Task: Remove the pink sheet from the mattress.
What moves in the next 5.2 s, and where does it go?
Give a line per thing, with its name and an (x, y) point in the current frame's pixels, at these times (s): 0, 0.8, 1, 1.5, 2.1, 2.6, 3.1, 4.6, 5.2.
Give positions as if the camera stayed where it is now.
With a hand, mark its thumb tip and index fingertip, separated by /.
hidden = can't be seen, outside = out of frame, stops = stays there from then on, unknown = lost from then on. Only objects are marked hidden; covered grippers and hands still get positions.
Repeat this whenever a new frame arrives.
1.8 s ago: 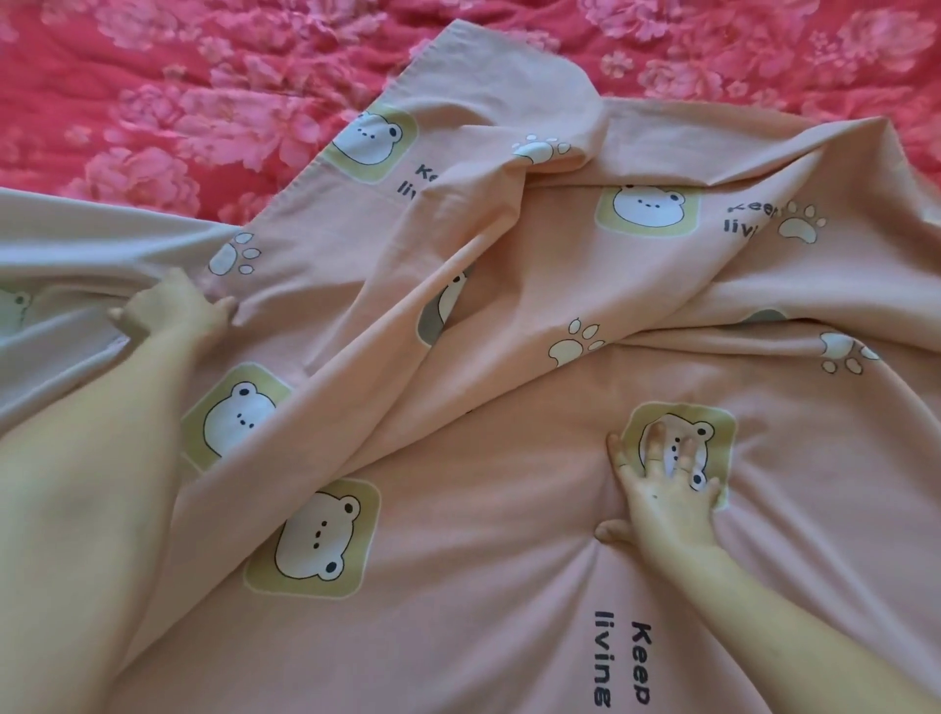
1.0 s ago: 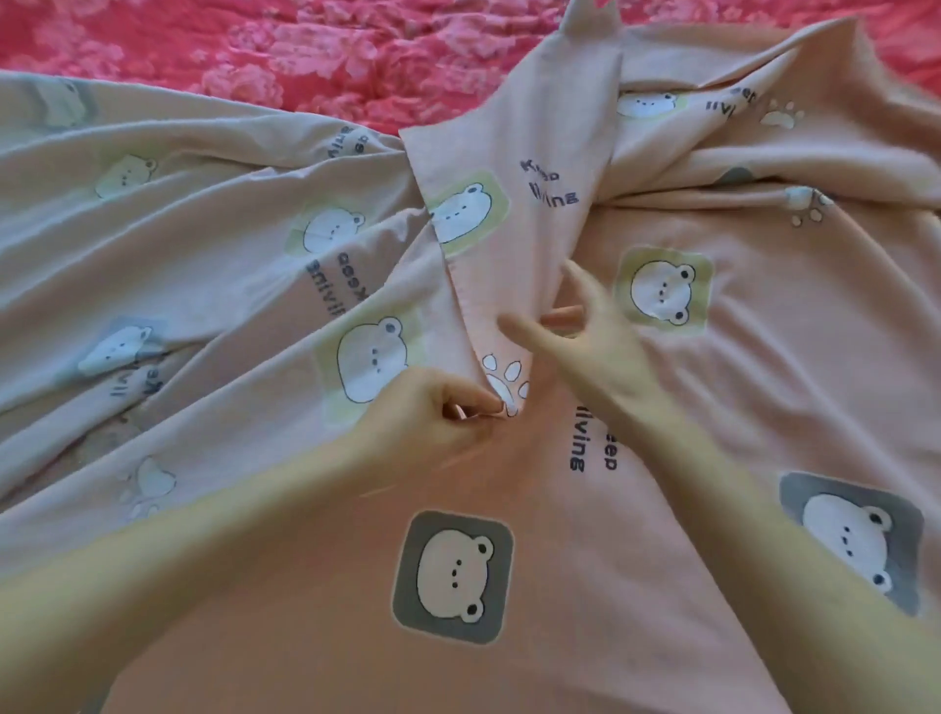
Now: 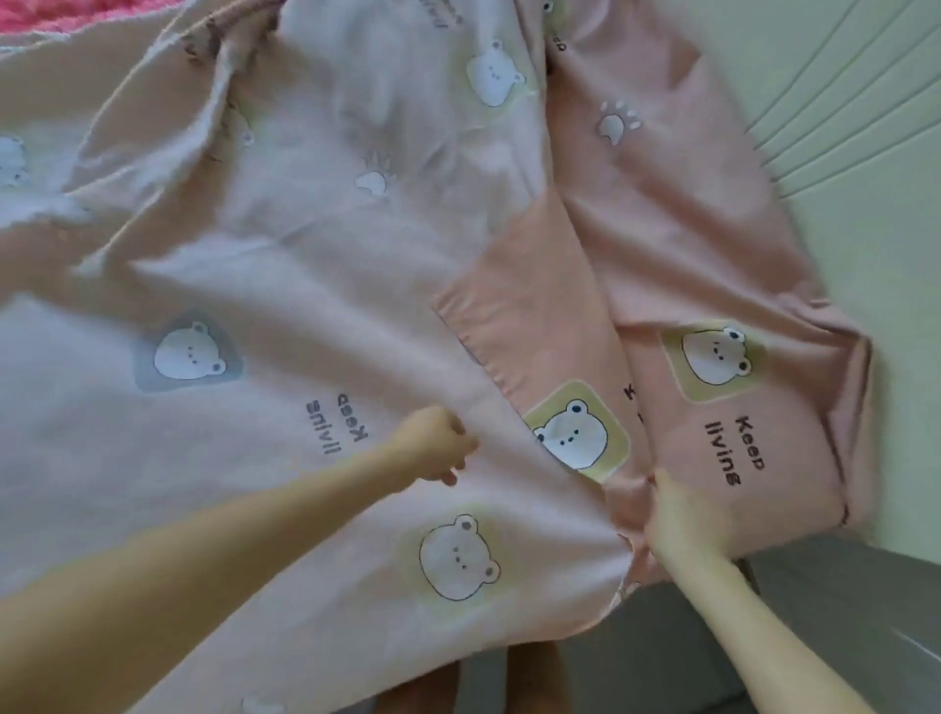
pink bear-print sheet: (397, 339) (545, 319) (591, 322) (645, 383) (732, 508) (630, 431) (639, 399) (467, 177) (486, 130)
left hand: (473, 433)/(466, 449) outside outside (798, 348)/(818, 325) (783, 334)/(784, 334) (767, 375)/(783, 356) (767, 351)/(760, 342) (421, 126)/(397, 102) (439, 58)/(410, 18)
right hand: (650, 502)/(648, 469) (799, 671)/(797, 679) (804, 656)/(822, 635) (839, 549)/(845, 568) outside (825, 647)/(846, 640) (833, 545)/(814, 535) outside/(627, 3) outside

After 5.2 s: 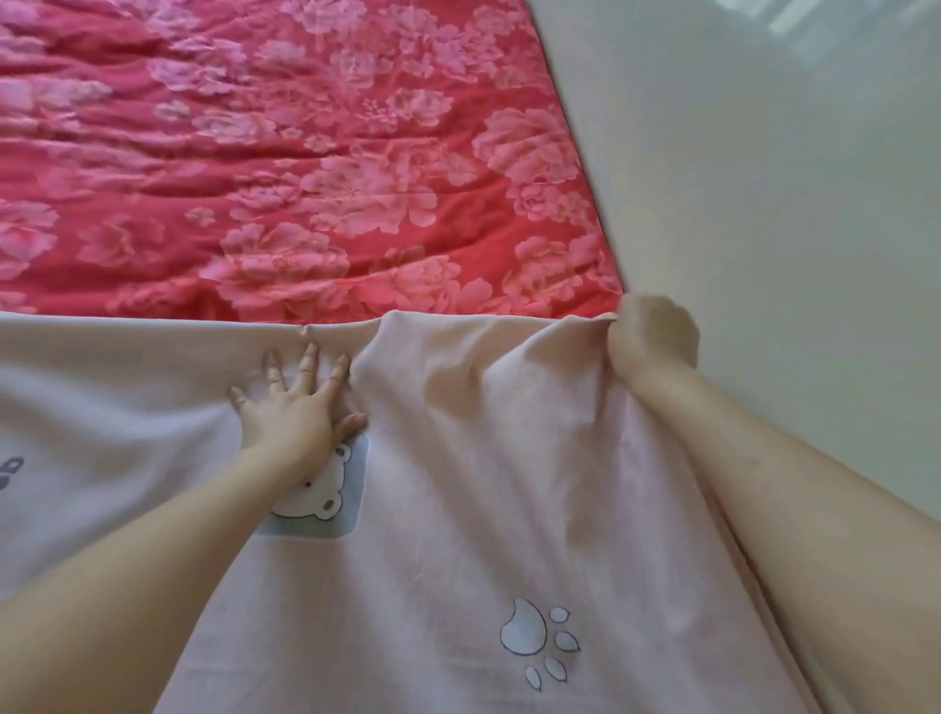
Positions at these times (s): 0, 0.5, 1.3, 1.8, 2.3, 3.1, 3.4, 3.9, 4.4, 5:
pink bear-print sheet: (412, 523) (486, 528) (530, 472) (463, 463) (527, 478) outside stops
left hand: (367, 408)/(345, 349) (391, 321)/(369, 292) (379, 65)/(315, 9) (312, 45)/(307, 66) (472, 253)/(459, 216) (591, 363)/(576, 356) (315, 557)/(323, 492) unknown
right hand: (631, 313)/(630, 311) outside outside outside outside/(898, 85) (621, 502)/(616, 460) (590, 528)/(592, 475) unknown

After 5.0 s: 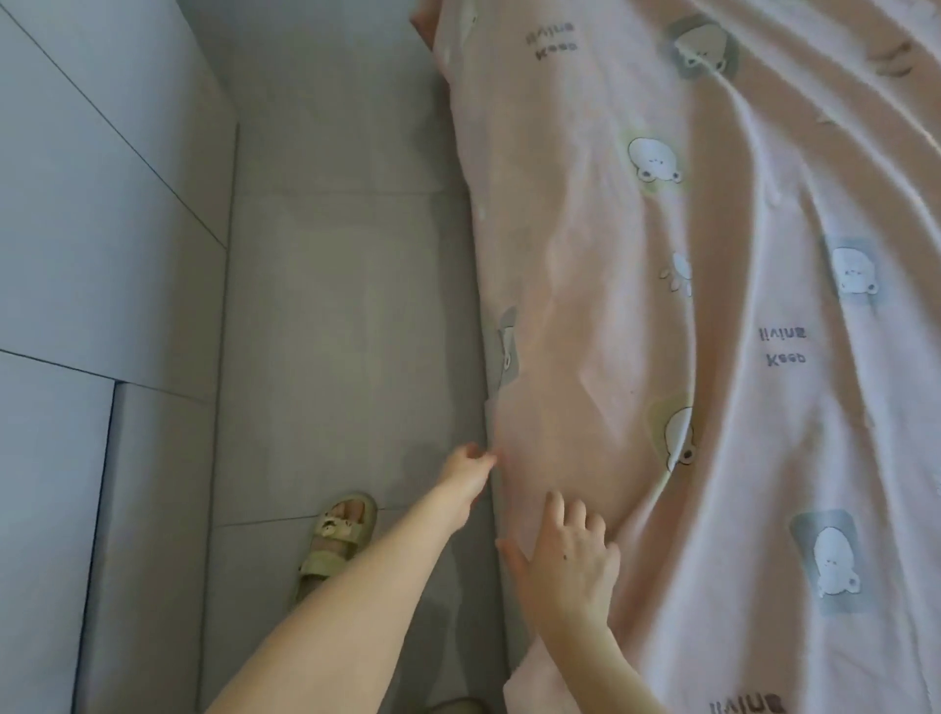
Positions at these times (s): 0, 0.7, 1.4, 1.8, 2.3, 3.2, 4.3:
pink bear-print sheet: (706, 339) (620, 358) (665, 330) (647, 331) (659, 306) (628, 116) outside
left hand: (499, 444)/(485, 449) (525, 402)/(512, 415) (529, 438)/(534, 446) (466, 432)/(462, 437) (466, 407)/(465, 418) (421, 223)/(423, 240) (406, 103)/(402, 96)
right hand: (495, 574)/(545, 535) (557, 486)/(552, 502) (596, 462)/(590, 469) (537, 460)/(531, 472) (586, 461)/(575, 467) (505, 221)/(499, 238) (531, 92)/(565, 76)

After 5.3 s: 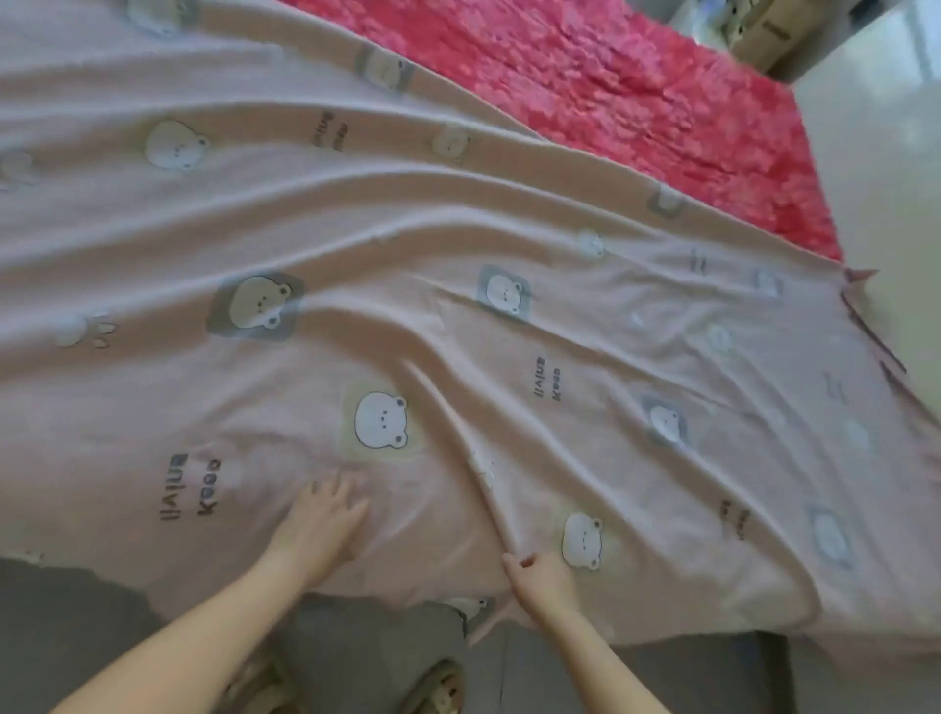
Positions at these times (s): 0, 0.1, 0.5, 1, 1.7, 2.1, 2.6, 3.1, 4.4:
pink bear-print sheet: (441, 339) (486, 365) (523, 415) (565, 430) (530, 344) (530, 344) (530, 344) (832, 493) outside
left hand: (323, 579)/(337, 520) (312, 581)/(330, 527) (278, 546)/(324, 542) (292, 563)/(289, 551) (746, 605)/(734, 586) (859, 590)/(862, 567) (935, 595)/outside (936, 601)/(905, 570) outside
right hand: (506, 555)/(518, 582) (495, 585)/(499, 609) (460, 558)/(452, 574) (435, 643)/(432, 664) outside outside outside (882, 655)/(883, 651) outside

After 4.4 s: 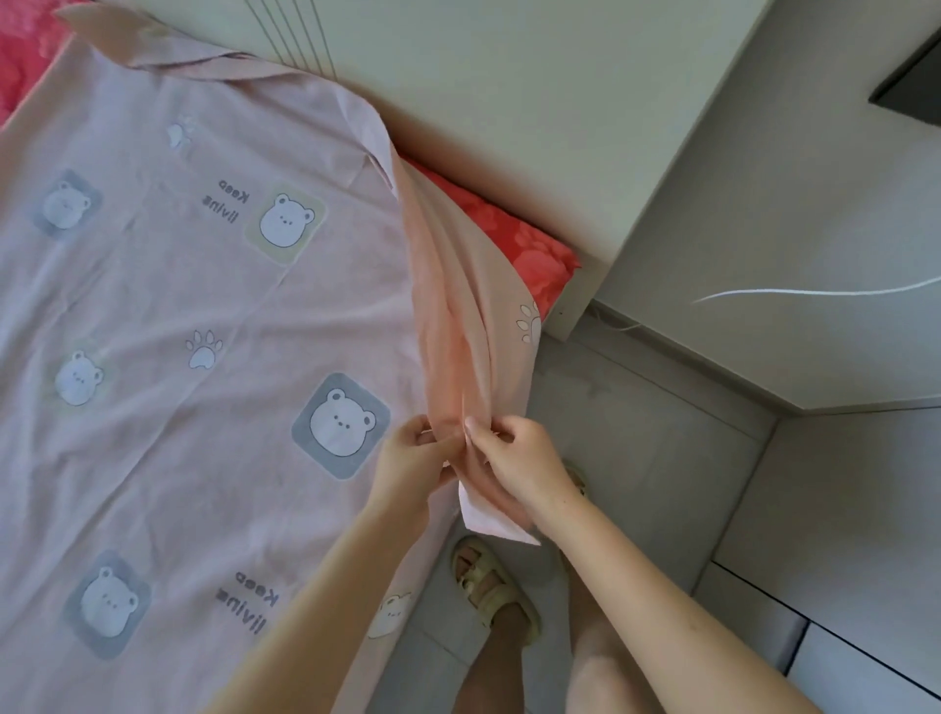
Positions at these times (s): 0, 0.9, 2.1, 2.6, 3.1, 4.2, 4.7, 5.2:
pink bear-print sheet: (235, 353) (183, 489) hidden hidden hidden hidden hidden hidden
left hand: (463, 439)/(464, 424) (416, 539)/(421, 556) outside (52, 524)/outside outside unknown
right hand: (465, 415)/(465, 440) (507, 550)/(522, 579) outside outside outside outside outside unknown

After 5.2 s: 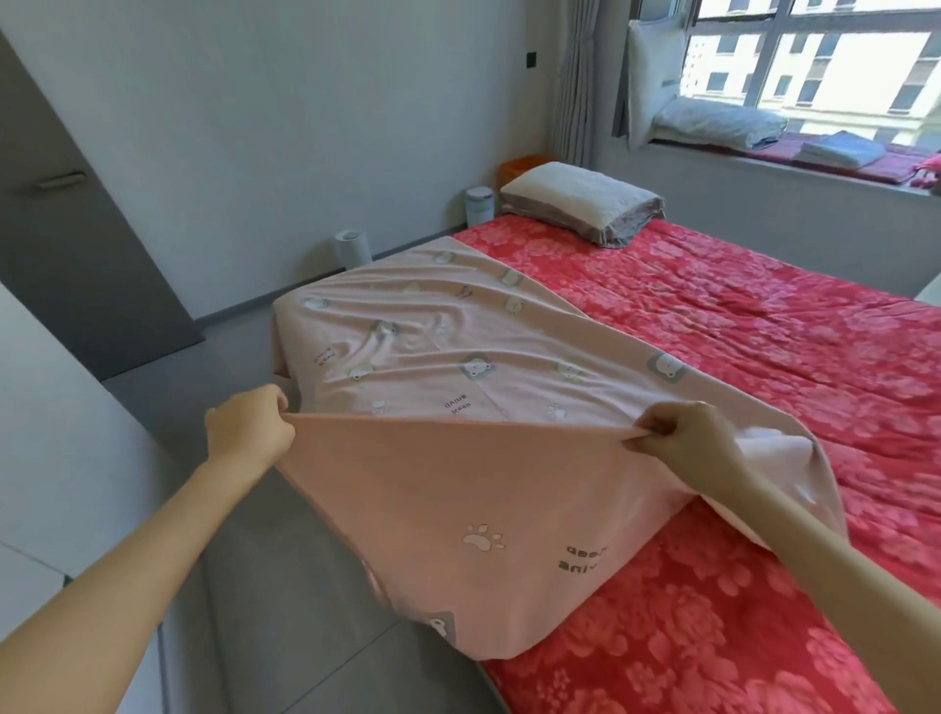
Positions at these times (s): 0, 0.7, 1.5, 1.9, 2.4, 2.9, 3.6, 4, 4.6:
pink bear-print sheet: (485, 434) (442, 362) (477, 365) (486, 378) (502, 374) (484, 380) (330, 304) (314, 266) (304, 252)
left hand: (267, 428)/(280, 408) (484, 396)/(467, 406) (408, 296)/(406, 301) (381, 310)/(375, 318) (378, 315)/(372, 323) (351, 318)/(344, 333) (192, 235)/(200, 241) (209, 209)/(212, 216) (232, 231)/(232, 235)
right hand: (627, 444)/(637, 442) (524, 427)/(518, 422) (644, 501)/(655, 484) (695, 466)/(678, 457) (788, 424)/(777, 417) (752, 277)/(746, 283) (475, 184)/(476, 178) (425, 163)/(425, 158) (376, 179)/(378, 176)

